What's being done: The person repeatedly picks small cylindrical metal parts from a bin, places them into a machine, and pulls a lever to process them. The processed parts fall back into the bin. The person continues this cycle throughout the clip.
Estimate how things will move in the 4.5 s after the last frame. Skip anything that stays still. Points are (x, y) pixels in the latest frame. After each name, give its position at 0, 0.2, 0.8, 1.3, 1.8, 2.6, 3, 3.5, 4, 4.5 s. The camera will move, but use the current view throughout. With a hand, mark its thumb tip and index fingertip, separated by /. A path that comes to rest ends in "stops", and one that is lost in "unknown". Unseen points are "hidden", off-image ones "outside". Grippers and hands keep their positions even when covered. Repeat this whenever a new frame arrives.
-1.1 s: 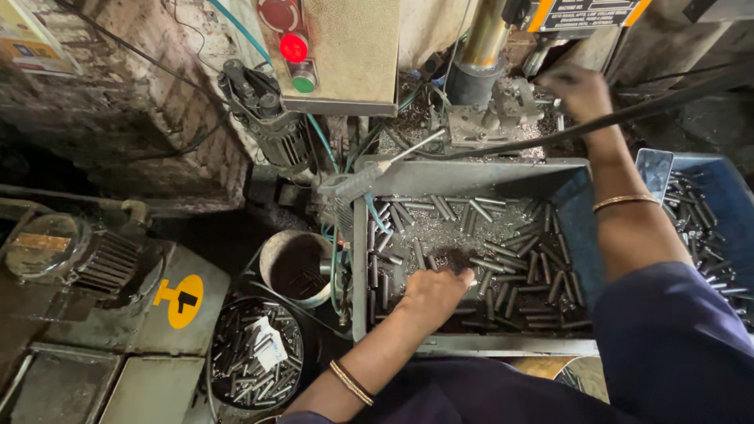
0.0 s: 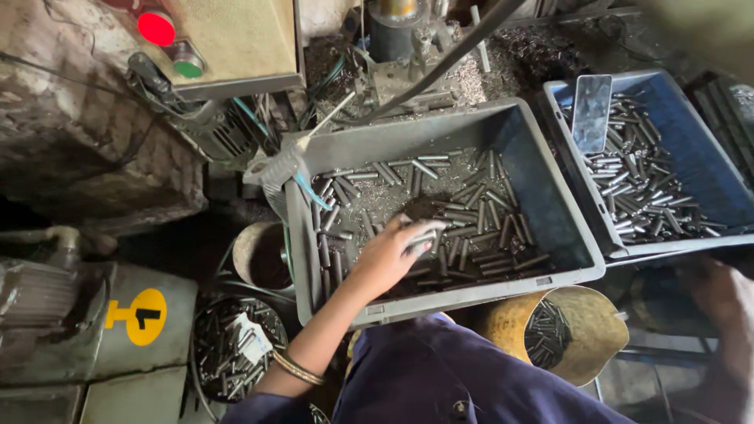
metal T-shaped vise handle: (481, 39) (481, 39) (481, 39) (486, 43) (489, 46) (485, 42) (486, 46) (483, 38) (482, 43) (492, 22)
small cylindrical metal pin: (422, 239) (416, 239) (470, 113) (465, 34) hidden hidden hidden hidden hidden hidden
left hand: (429, 246)/(436, 222) (431, 237)/(440, 200) (411, 241)/(419, 205) (420, 270)/(425, 250) (419, 270)/(425, 260) (415, 269)/(422, 259) (408, 272)/(420, 261) (403, 273)/(415, 265) (422, 266)/(432, 246) (255, 136)/(248, 119)
right hand: (667, 280)/(674, 274) (576, 221)/(575, 204) (465, 108)/(464, 101) (456, 38)/(464, 25) (506, 3)/(494, 1) outside/(501, 20) (522, 9)/(516, 17) (475, 12)/outside (463, 36)/(485, 12) (527, 158)/(541, 112)

